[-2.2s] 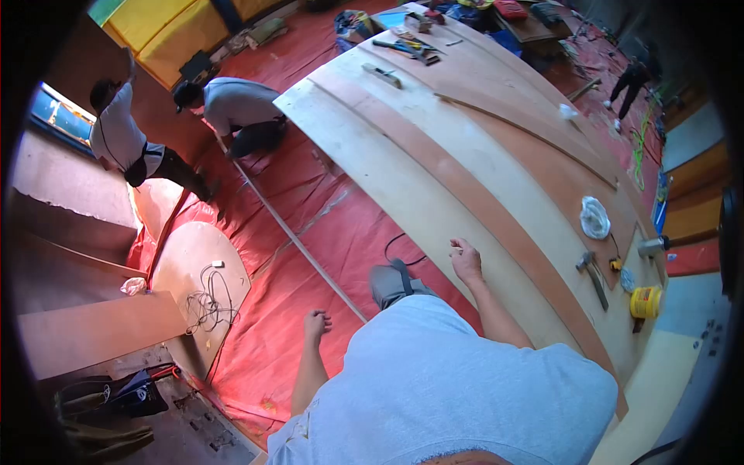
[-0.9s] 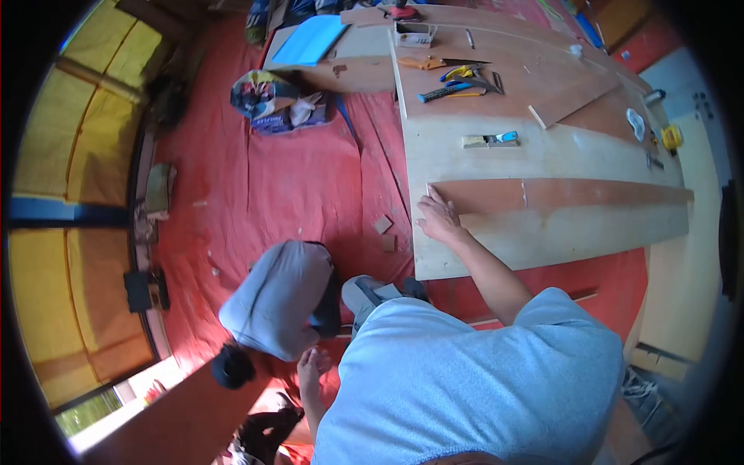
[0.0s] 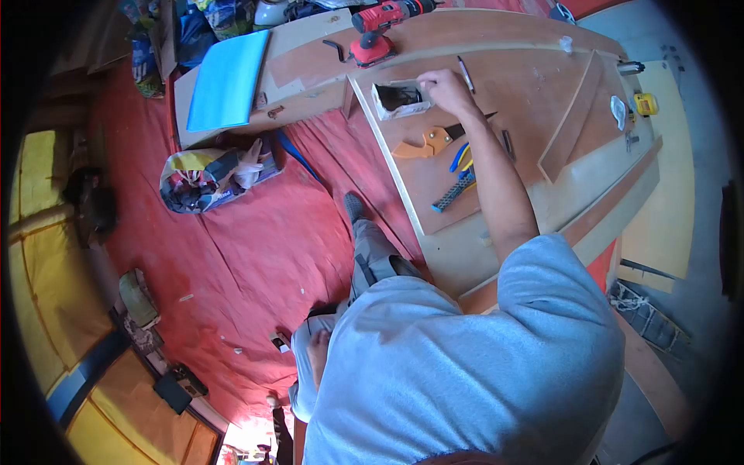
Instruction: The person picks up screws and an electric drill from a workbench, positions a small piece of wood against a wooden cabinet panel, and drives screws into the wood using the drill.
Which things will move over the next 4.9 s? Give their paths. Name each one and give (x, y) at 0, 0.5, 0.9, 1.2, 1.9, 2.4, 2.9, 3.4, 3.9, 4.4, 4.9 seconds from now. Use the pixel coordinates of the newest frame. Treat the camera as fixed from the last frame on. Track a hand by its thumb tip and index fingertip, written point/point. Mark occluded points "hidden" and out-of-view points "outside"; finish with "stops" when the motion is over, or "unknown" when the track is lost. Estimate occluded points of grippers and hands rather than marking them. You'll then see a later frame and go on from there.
red cordless drill with orange-ringed chuck: (381, 26) (381, 26) (381, 26) (381, 26) (381, 26) (380, 21) (365, 10) (119, 177) (109, 273) (102, 302) (101, 308)
bunch of black screws: hidden hidden hidden (415, 92) (406, 80) (339, 54) (239, 100) (135, 268) (140, 339) (149, 356) (139, 352)
left hand: (323, 331)/(322, 326) (277, 244)/(282, 245) (247, 169)/(253, 173) (311, 100)/(318, 105) (397, 61)/(417, 71) (329, 44)/(354, 45) (228, 94)/(243, 83) (127, 266)/(126, 257) (135, 342)/(134, 335) (144, 363)/(141, 355) (135, 363)/(131, 359)
right hand: (423, 83)/(419, 80) (407, 106)/(401, 86) (409, 95)/(402, 91) (417, 92)/(416, 90) (441, 53)/(436, 53) (362, 38)/(380, 16) (340, 18)/(351, 6) (107, 202)/(117, 199) (114, 289)/(114, 283) (106, 307)/(108, 304) (106, 306)/(107, 309)

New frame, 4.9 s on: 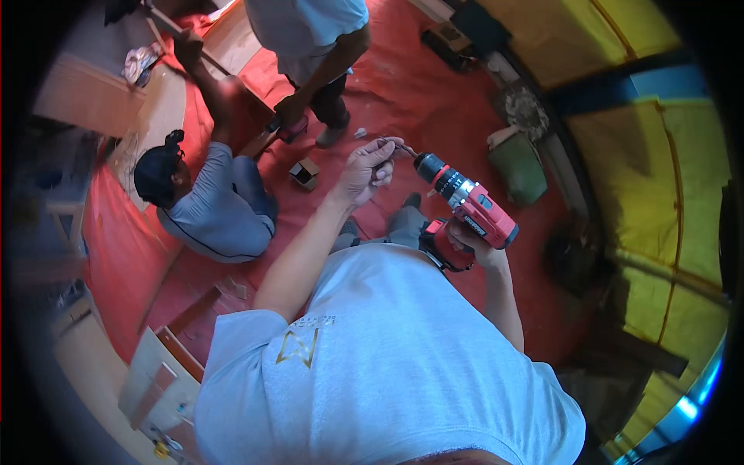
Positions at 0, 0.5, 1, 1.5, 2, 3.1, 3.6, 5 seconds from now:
red cordless drill with orange-ringed chuck: (471, 215) (479, 201) (480, 197) (419, 90) (342, 76) (386, 72) stops
red cordless drill with black chuck and wrist strap: (288, 126) (288, 126) (288, 126) (288, 126) (288, 126) (288, 126) (319, 97) (318, 107)
bunch of black screws: (380, 170) (387, 206) (400, 206) (356, 125) hidden (313, 126) hidden hidden
left hand: (386, 143)/(399, 143) (379, 182)/(389, 180) (385, 182)/(399, 184) (341, 111)/(349, 111) (304, 104)/(308, 104) (312, 122)/(314, 122) (299, 123)/(301, 122) (292, 126)/(294, 123)
right hand: (453, 231)/(455, 220) (471, 222)/(470, 213) (478, 221)/(465, 198) (422, 105)/(412, 99) (341, 82)/(341, 84) (340, 79)/(336, 72) (321, 95)/(315, 92) (317, 109)/(314, 115)

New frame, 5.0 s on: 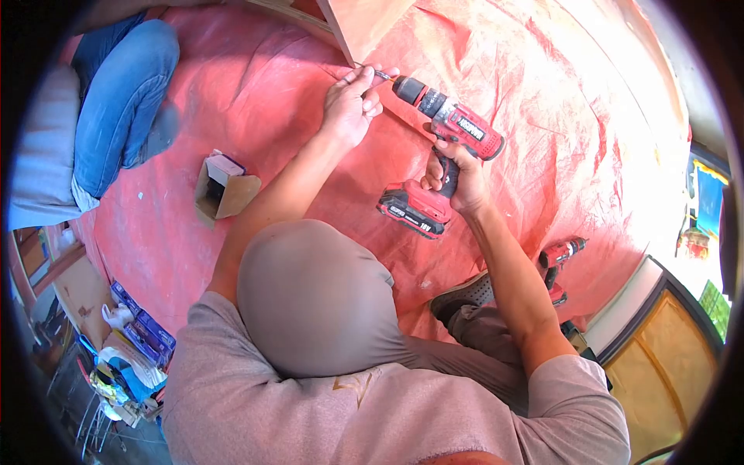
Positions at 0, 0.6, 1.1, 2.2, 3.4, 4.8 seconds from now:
red cordless drill with black chuck and wrist strap: (453, 139) (424, 133) (352, 133) (380, 97) (358, 104) (362, 100)
left hand: (366, 68)/(376, 70) (384, 68)/(393, 72) (336, 78)/(339, 89) (348, 69)/(341, 75) (365, 62)/(376, 61) (366, 54)/(375, 53)

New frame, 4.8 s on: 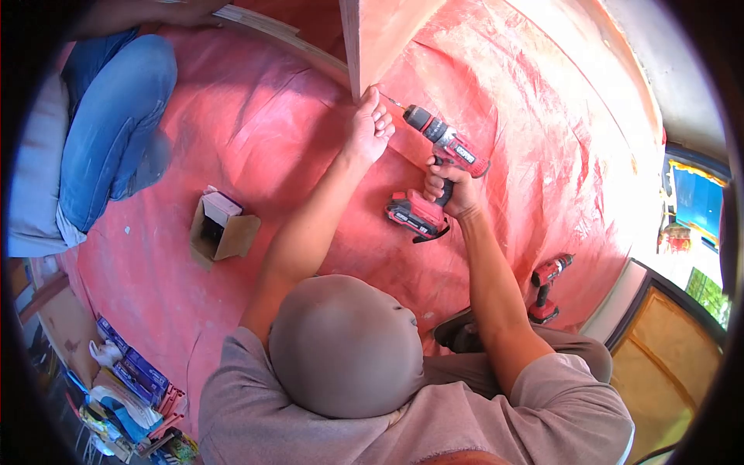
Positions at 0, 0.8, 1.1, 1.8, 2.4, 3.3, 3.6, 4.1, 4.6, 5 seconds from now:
red cordless drill with black chuck and wrist strap: (449, 157) (447, 161) (445, 162) (446, 161) (448, 159) (450, 159) (451, 158) (455, 169) (542, 128) (552, 130)
left hand: (373, 89)/(382, 88) (370, 90)/(379, 89) (371, 89)/(381, 90) (374, 85)/(381, 89) (371, 84)/(380, 86) (374, 86)/(385, 88) (375, 87)/(384, 88) (387, 98)/(396, 100) (424, 113)/(422, 133) (459, 182)/(431, 204)
right hand: (437, 168)/(431, 163) (435, 165)/(425, 159) (434, 166)/(424, 160) (434, 164)/(433, 169) (440, 163)/(425, 148) (435, 163)/(426, 161) (435, 162)/(425, 159) (440, 173)/(431, 170) (527, 148)/(527, 136) (551, 152)/(553, 142)

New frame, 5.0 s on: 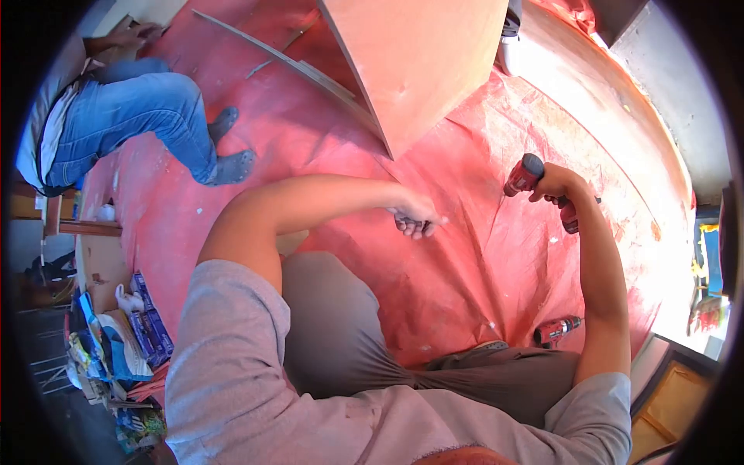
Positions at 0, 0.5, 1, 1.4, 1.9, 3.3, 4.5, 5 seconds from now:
red cordless drill with black chuck and wrist strap: (535, 180) (525, 180) (523, 179) (525, 181) (525, 185) (513, 174) (626, 279) hidden
bunch of black screws: (412, 223) (403, 260) (422, 252) (444, 242) (454, 232) (387, 235) hidden hidden
left hand: (449, 217)/(426, 232) (423, 270)/(410, 273) (447, 265)/(437, 265) (472, 250)/(458, 259) (466, 248)/(461, 254) (412, 237)/(412, 242) (274, 271)/(263, 290) (113, 399)/(119, 414)
right hand: (533, 199)/(538, 192) (529, 201)/(531, 194) (524, 200)/(528, 193) (530, 203)/(528, 190) (531, 202)/(525, 190) (522, 197)/(525, 188) (620, 346)/(635, 307) unknown

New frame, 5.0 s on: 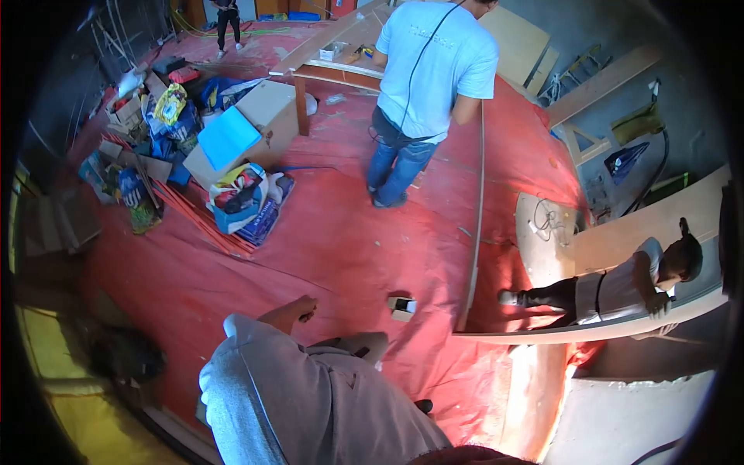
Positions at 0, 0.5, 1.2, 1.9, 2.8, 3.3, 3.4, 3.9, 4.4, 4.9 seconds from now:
red cordless drill with black chuck and wrist strap: (423, 407) (416, 326) (403, 224) (372, 212) (342, 239) (323, 255) (304, 275) (342, 385) (465, 431) (457, 394)
small square plywood block: hidden hidden (401, 178) (401, 178) (375, 175) (410, 177) (401, 177) (362, 225) (464, 346) (442, 387)
left hand: (318, 298)/(315, 308) (297, 218)/(296, 226) (319, 158)/(324, 158) (383, 126)/(380, 125) (380, 176)/(375, 171) (416, 180)/(406, 173) (409, 181)/(398, 172) (376, 227)/(366, 229) (467, 349)/(463, 345) (449, 388)/(443, 385)
right hand: (434, 389)/(439, 389) (384, 291)/(392, 295) (390, 220)/(397, 228) (367, 204)/(369, 209) (331, 217)/(323, 221) (321, 246)/(312, 254) (299, 261)/(291, 271) (340, 379)/(335, 384) (457, 436)/(461, 437) (456, 399)/(460, 396)

